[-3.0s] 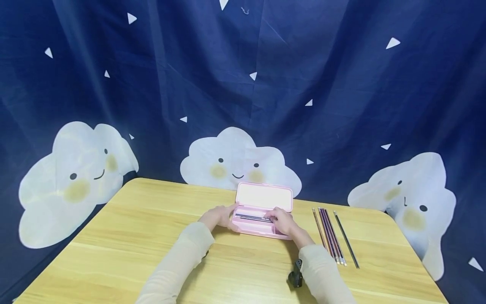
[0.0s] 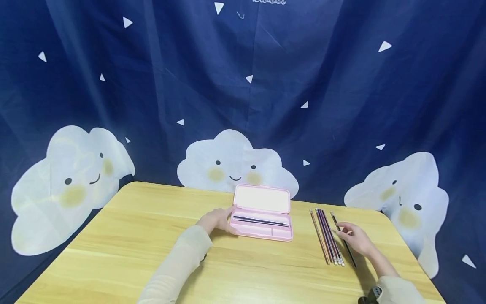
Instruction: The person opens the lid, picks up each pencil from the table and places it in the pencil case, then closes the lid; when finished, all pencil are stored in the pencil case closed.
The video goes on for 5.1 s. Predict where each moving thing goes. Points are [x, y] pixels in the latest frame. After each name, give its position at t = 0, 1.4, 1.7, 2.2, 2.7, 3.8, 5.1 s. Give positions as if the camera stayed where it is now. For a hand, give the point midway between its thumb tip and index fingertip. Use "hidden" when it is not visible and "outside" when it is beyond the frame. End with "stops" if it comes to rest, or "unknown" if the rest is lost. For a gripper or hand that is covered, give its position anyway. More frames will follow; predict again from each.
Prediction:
dark green pencil: [344, 240] [342, 235] [342, 234] [324, 220] [311, 218] [279, 216] [260, 218]
right hand: [337, 230] [343, 236] [345, 234] [328, 223] [311, 219] [278, 218] [260, 220]

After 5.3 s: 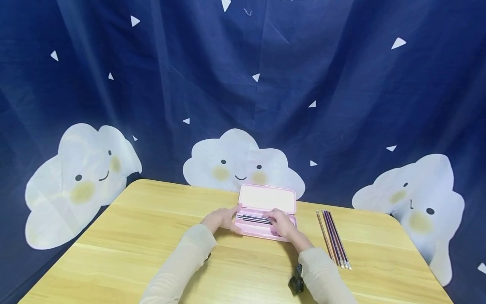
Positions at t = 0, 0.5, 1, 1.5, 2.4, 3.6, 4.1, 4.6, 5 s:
black striped pencil: [339, 239] [339, 239] [339, 239] [339, 239] hidden [340, 240] [340, 239] [340, 233] [326, 225]
right hand: [265, 220] [268, 220] [266, 219] [277, 219] [309, 228] [340, 240] [341, 241] [340, 234] [328, 228]

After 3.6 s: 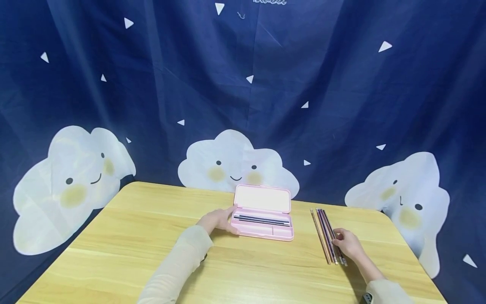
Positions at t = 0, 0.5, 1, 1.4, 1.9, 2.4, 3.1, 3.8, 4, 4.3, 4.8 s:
black striped pencil: [334, 237] [334, 236] [334, 231] [320, 223] [308, 218] [293, 216] [275, 215] [264, 212] [263, 213] stops
right hand: [334, 237] [335, 238] [334, 232] [322, 226] [311, 222] [297, 219] [279, 220] [269, 217] [267, 217] stops

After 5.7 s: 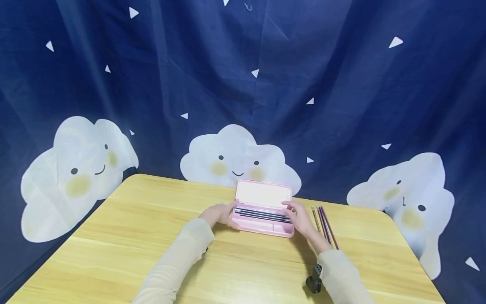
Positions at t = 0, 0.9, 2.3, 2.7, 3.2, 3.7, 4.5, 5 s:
red pencil: [332, 234] hidden [333, 234] [333, 231] [331, 224] [314, 217] [289, 215] [271, 213]
right hand: [282, 208] [313, 214] [333, 235] [336, 236] [335, 228] [319, 222] [295, 219] [279, 219]

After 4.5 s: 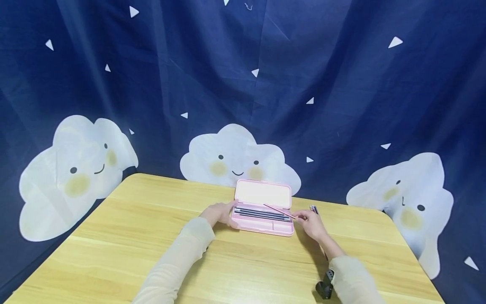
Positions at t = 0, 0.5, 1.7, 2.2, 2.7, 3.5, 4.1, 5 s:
red pencil: [289, 215] [270, 213] [262, 215] stops
right hand: [294, 219] [279, 218] [264, 219] [278, 214] [293, 218] [319, 225] [325, 230] [326, 226]

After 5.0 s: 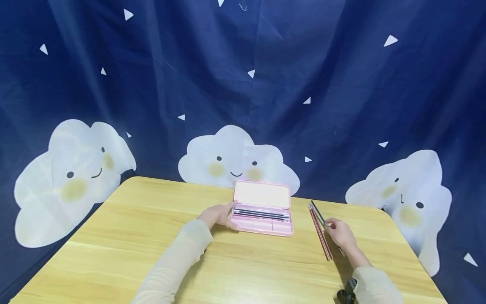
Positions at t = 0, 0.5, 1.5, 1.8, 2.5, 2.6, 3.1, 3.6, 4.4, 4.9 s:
dark blue pencil: [326, 225] [311, 214] [278, 210] [265, 211] [261, 213] stops
right hand: [326, 226] [311, 216] [281, 214] [272, 216] [264, 217] [263, 217] [263, 217] [270, 215] [291, 217] [308, 219]

